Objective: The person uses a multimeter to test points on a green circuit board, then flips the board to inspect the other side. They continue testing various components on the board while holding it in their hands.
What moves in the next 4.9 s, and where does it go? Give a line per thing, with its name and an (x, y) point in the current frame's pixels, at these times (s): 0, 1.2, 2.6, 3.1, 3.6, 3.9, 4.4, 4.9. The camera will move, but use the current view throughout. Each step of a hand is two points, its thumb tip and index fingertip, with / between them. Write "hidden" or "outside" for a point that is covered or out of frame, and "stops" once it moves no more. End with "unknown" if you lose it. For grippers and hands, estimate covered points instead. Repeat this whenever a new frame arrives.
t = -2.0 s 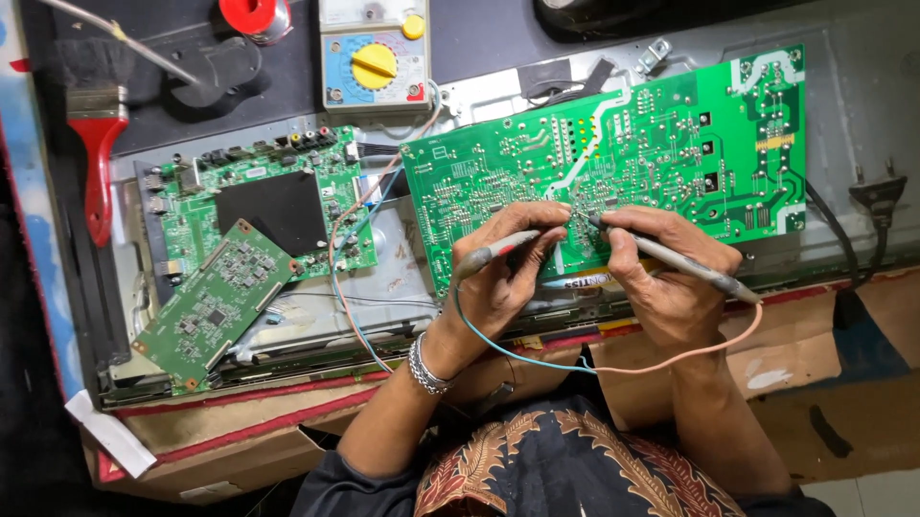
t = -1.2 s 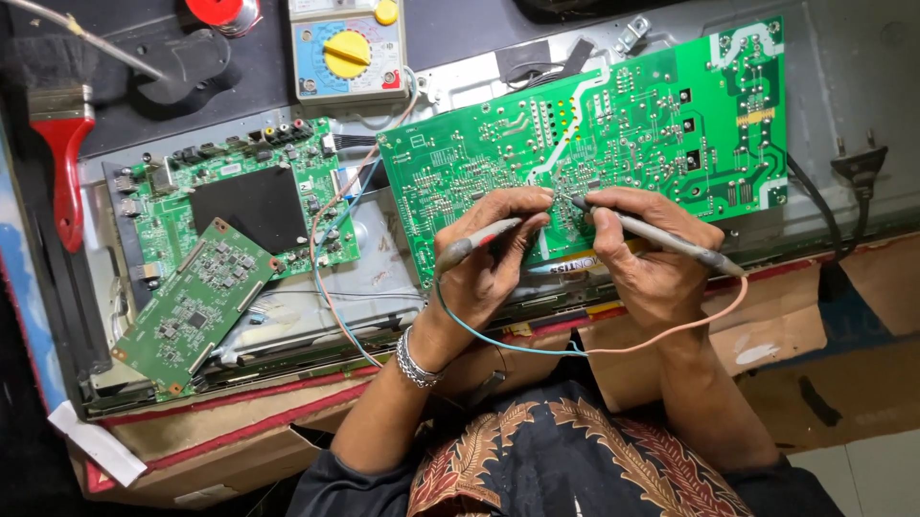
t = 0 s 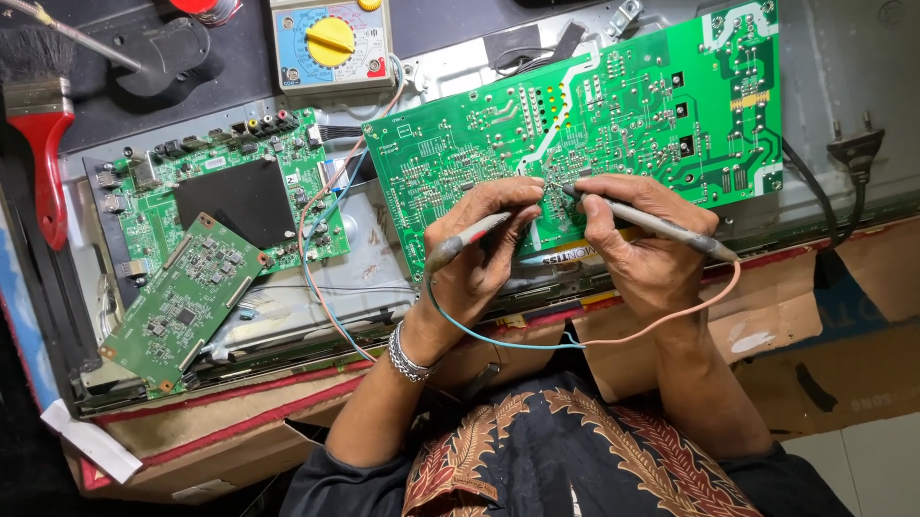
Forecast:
red-tipped test probe with blue wire: (473, 233) (501, 263) (461, 240) (472, 209) (468, 204) stops
black-tipped test probe with orange wire: (650, 224) (650, 223) (672, 218) (654, 207) stops
left hand: (534, 207)/(540, 196) (549, 227)/(559, 208) (523, 204)/(528, 191) (533, 175)/(539, 168) stops
right hand: (586, 193)/(582, 184) (584, 194)/(581, 184) (611, 186)/(611, 171) (591, 178)/(588, 166) stops

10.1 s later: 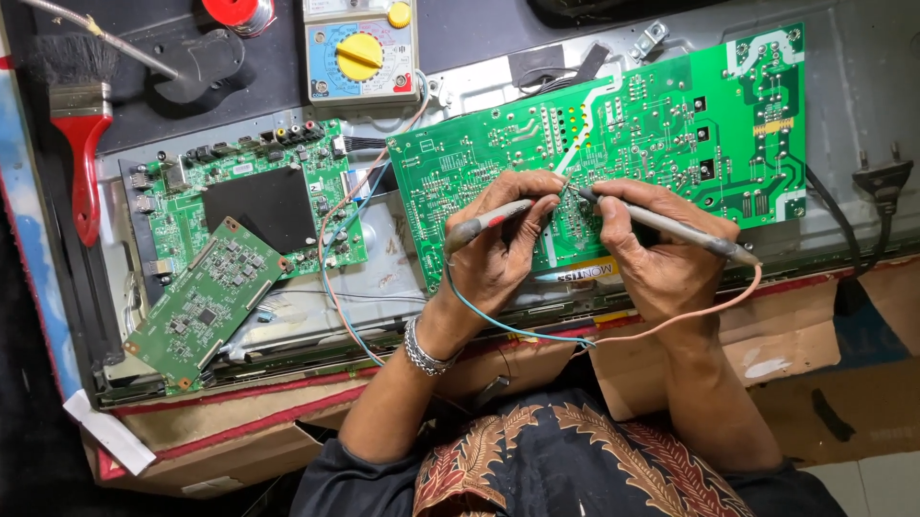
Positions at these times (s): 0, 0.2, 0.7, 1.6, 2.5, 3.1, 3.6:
red-tipped test probe with blue wire: (492, 217) (490, 218) (489, 220) (488, 221) (490, 223) (490, 225) (623, 392)
black-tipped test probe with orange wire: (667, 225) (670, 227) (669, 228) (669, 228) (699, 225) (730, 293) (756, 350)
left hand: (553, 194)/(558, 190) (553, 194)/(558, 189) (555, 195)/(560, 190) (554, 199)/(560, 194) (557, 199)/(562, 194) (555, 205)/(560, 195) (648, 331)/(677, 294)
right hand: (603, 196)/(599, 191) (606, 194)/(602, 190) (606, 195)/(601, 191) (603, 195)/(601, 191) (635, 196)/(622, 187) unknown

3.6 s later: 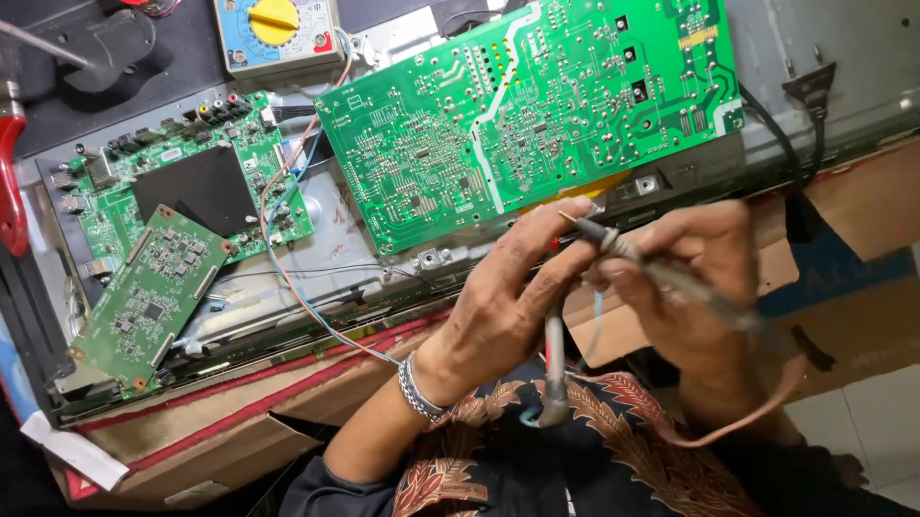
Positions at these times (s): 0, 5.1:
black-tipped test probe with orange wire: (676, 280) (477, 238)
left hand: (573, 276)/(590, 234) (420, 270)/(432, 244)

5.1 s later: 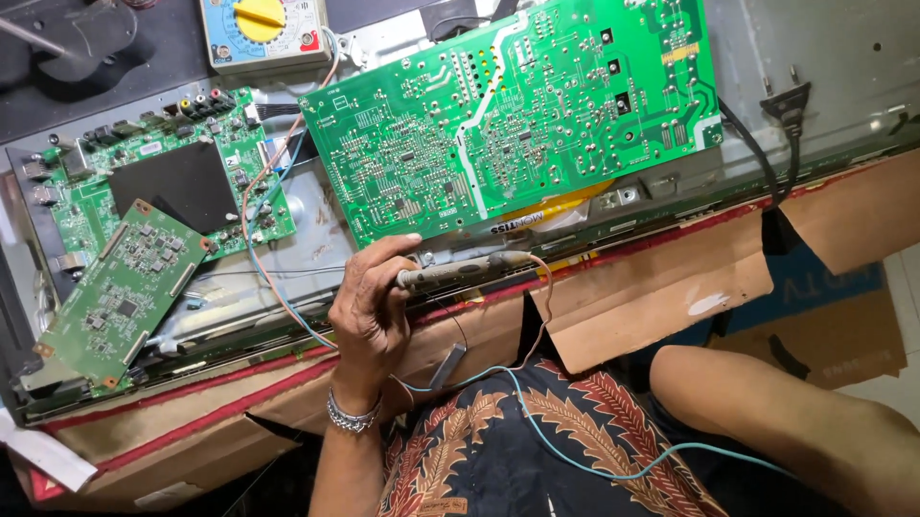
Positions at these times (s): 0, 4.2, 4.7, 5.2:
black-tipped test probe with orange wire: (460, 269) (456, 276) (452, 281) (453, 286)

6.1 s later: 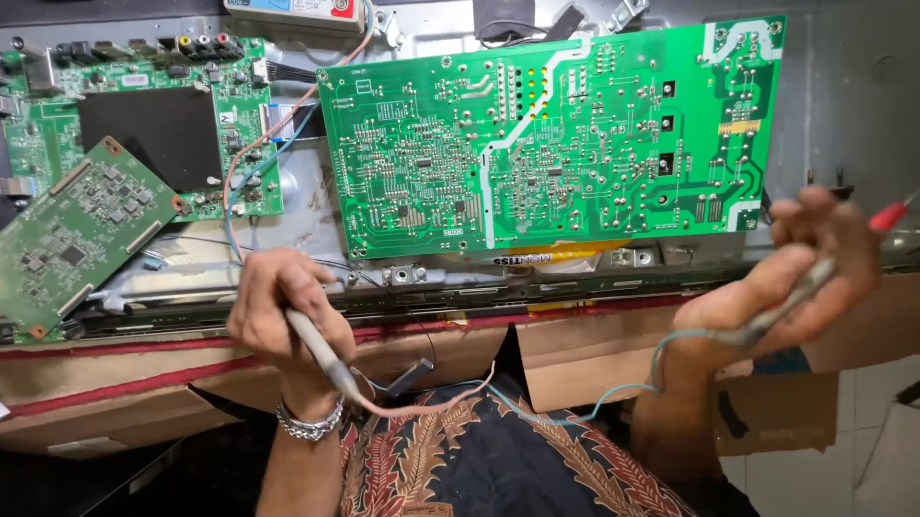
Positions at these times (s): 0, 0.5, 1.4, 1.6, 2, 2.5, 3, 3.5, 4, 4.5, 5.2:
large green circuit board: (549, 144) (541, 142) (539, 144) (540, 142) (566, 147) (594, 139) (605, 163) (615, 156) (693, 195) (689, 251) (654, 225)
red-tipped test probe with blue wire: (816, 276) (769, 224) (759, 222) (759, 221) (821, 251) (892, 299) outside (887, 283) outside (846, 291) hidden
black-tipped test probe with orange wire: (319, 349) (359, 260) (369, 257) (367, 257) (331, 298) (261, 253) (263, 297) (304, 244) hidden hidden hidden
left hand: (306, 281)/(329, 287) (326, 211)/(324, 159) (335, 200)/(325, 160) (337, 199)/(326, 160) (340, 215)/(302, 168) (291, 152)/(213, 74) (336, 198)/(351, 133) (228, 211)/(257, 103) (761, 401)/outside (809, 424)/outside (785, 458)/outside
right hand: (788, 258)/(800, 232) (778, 206)/(787, 153) (765, 203)/(776, 151) (766, 201)/(778, 149) (801, 198)/(842, 145) (835, 238)/(881, 234) (910, 205)/(906, 142) (868, 232)/(863, 175) outside (823, 206)/(901, 191) (767, 90)/(749, 78)

